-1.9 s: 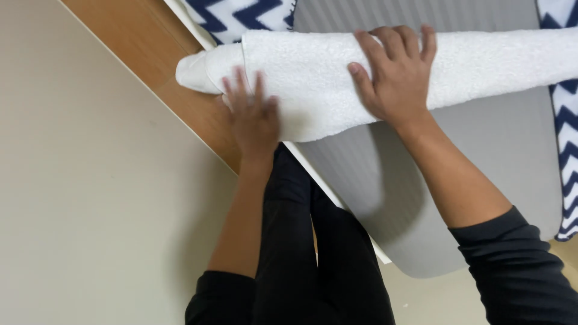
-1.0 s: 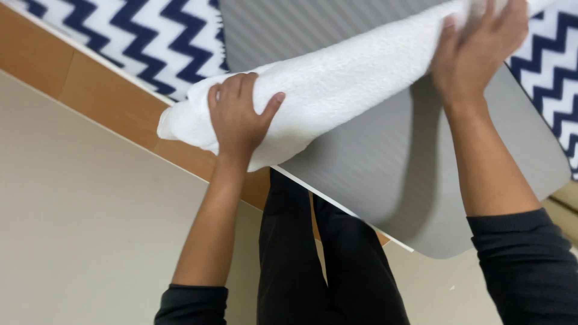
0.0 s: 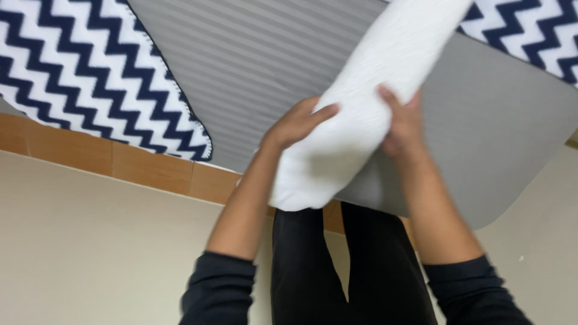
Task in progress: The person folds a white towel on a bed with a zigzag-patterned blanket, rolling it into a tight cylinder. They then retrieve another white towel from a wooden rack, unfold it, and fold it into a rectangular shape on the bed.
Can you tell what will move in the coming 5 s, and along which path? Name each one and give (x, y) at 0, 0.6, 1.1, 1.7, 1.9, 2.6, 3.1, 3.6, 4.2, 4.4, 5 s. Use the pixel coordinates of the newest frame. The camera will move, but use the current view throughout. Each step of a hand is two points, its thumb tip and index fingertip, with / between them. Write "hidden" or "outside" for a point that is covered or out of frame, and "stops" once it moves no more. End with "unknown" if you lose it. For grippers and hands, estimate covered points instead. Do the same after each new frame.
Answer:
rolled white towel: (388, 68) (439, 74) (446, 78) (436, 113) (420, 135) (414, 134) (423, 131) (424, 121) (463, 90) stops
left hand: (340, 106)/(341, 104) (386, 127)/(373, 136) (421, 166)/(397, 148) (389, 223)/(372, 189) (358, 222)/(350, 206) (395, 212)/(365, 184) (388, 215)/(373, 184) (390, 215)/(365, 198) outside outside outside
right hand: (381, 89)/(400, 66) (411, 155)/(426, 137) (437, 167)/(434, 148) (414, 222)/(406, 200) (403, 233)/(400, 221) (416, 225)/(436, 212) (441, 218)/(452, 206) (428, 231)/(418, 229) outside outside outside

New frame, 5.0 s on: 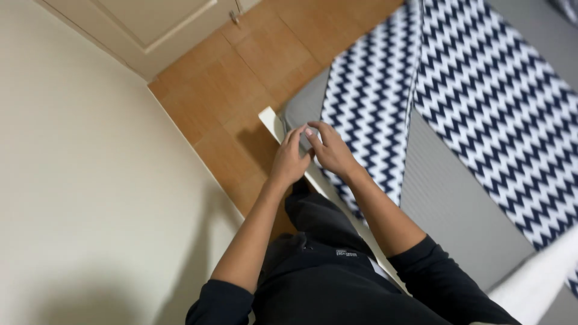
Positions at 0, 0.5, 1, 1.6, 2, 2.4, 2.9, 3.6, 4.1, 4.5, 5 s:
left hand: (315, 149)/(304, 123) (272, 38)/(265, 10) outside outside outside outside outside outside outside outside outside
right hand: (308, 132)/(310, 124) (263, 11)/(272, 11) outside outside outside outside outside outside outside outside outside

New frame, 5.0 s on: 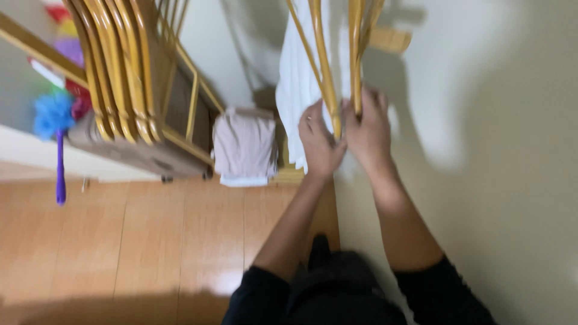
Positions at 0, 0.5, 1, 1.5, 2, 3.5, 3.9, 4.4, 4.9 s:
white bath towel: (303, 86) (328, 70) (303, 71) (330, 69) (331, 55) (155, 282) outside outside outside
wooden hanger: (318, 54) (316, 56) (316, 56) (294, 56) (302, 40) hidden hidden hidden hidden
wooden hanger: (357, 41) (355, 44) (345, 44) (362, 47) (363, 36) hidden hidden hidden hidden
left hand: (347, 132)/(316, 103) (334, 116)/(330, 99) (305, 116)/(307, 94) (313, 118)/(301, 94) (363, 103)/(330, 75) (169, 323)/(153, 310) outside outside outside
right hand: (349, 97)/(357, 74) (347, 100)/(357, 79) (345, 98)/(354, 74) (366, 96)/(372, 82) (368, 103)/(371, 81) (142, 285)/(140, 287) outside outside outside

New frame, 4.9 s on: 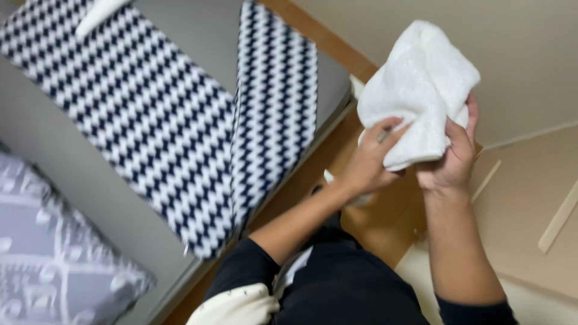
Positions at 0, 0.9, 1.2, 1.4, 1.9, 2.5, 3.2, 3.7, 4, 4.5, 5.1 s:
white bath towel: (417, 99) outside outside outside outside outside (243, 23) (186, 19) (230, 54) (230, 54) (215, 43)
left hand: (405, 173)/(415, 123) outside outside outside outside outside (298, 57)/(280, 61) (312, 45)/(296, 54) (299, 36)/(298, 41) (270, 32)/(276, 33) outside
right hand: (449, 123)/(465, 91) outside outside outside outside outside outside outside outside (205, 8)/(209, 9) (201, 18)/(202, 16)

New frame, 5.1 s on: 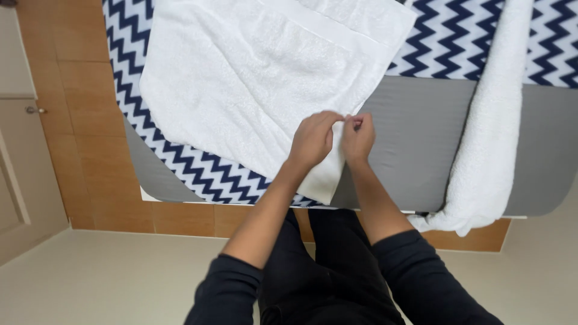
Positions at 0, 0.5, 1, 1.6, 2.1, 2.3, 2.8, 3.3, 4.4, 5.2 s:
white bath towel: (271, 81) (270, 101) (300, 119) (291, 161) (248, 79) (281, 123) (291, 161) outside (262, 113) (268, 106)
left hand: (329, 125)/(338, 117) (252, 179)/(251, 180) (128, 147)/(166, 129) (228, 196)/(217, 180) outside/(65, 110) (218, 181)/(219, 161) (226, 250)/(225, 250) outside (256, 268)/(258, 257) (196, 237)/(204, 226)
right hand: (347, 116)/(353, 122) (325, 168)/(329, 173) outside/(528, 232) (413, 164)/(411, 157) outside/(477, 26) (356, 171)/(360, 157) (376, 239)/(383, 242) unknown

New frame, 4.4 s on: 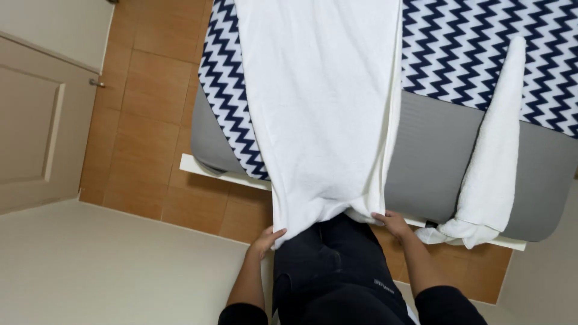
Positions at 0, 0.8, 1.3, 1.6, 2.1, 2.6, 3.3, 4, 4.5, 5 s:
white bath towel: (321, 95) (356, 60) (384, 131) (387, 138) (360, 121) outside (334, 118) (392, 37) (355, 98) (349, 100)
left hand: (286, 230)/(285, 227) (257, 172)/(260, 170) (304, 152)/(312, 140) (295, 161)/(308, 148) (270, 151)/(288, 152) outside (268, 231)/(268, 224) (102, 64)/(133, 28) (254, 202)/(260, 200) (275, 203)/(276, 208)
right hand: (372, 214)/(373, 216) (445, 150)/(435, 151) (484, 204)/(456, 183) (475, 205)/(454, 187) (453, 211)/(440, 208) outside (442, 179)/(445, 184) outside (462, 161)/(468, 169) (444, 187)/(439, 187)

